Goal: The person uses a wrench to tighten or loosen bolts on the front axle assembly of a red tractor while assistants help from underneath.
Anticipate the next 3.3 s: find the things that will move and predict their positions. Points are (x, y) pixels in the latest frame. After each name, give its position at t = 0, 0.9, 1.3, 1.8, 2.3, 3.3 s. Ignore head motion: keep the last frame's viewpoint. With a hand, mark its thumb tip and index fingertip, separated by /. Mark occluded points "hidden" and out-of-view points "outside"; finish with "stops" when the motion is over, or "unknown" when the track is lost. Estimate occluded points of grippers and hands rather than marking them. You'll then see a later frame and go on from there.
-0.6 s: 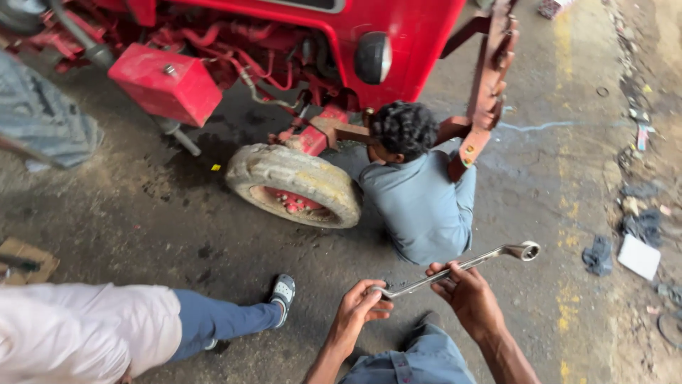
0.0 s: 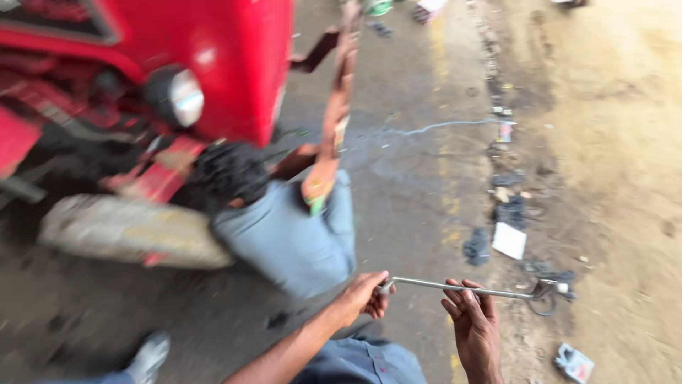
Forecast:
long metal ring wrench: (469, 289) (482, 139) (452, 128) (418, 53) (359, 70) (199, 163)
left hand: (382, 271)/(391, 290) (441, 132)/(439, 139) (427, 105)/(430, 112) (394, 89)/(389, 92) (335, 73)/(338, 76) (227, 209)/(221, 210)
right hand: (468, 293)/(466, 280) (481, 149)/(480, 148) (461, 131)/(459, 131) (412, 51)/(411, 53) (367, 76)/(366, 80) (190, 148)/(194, 155)

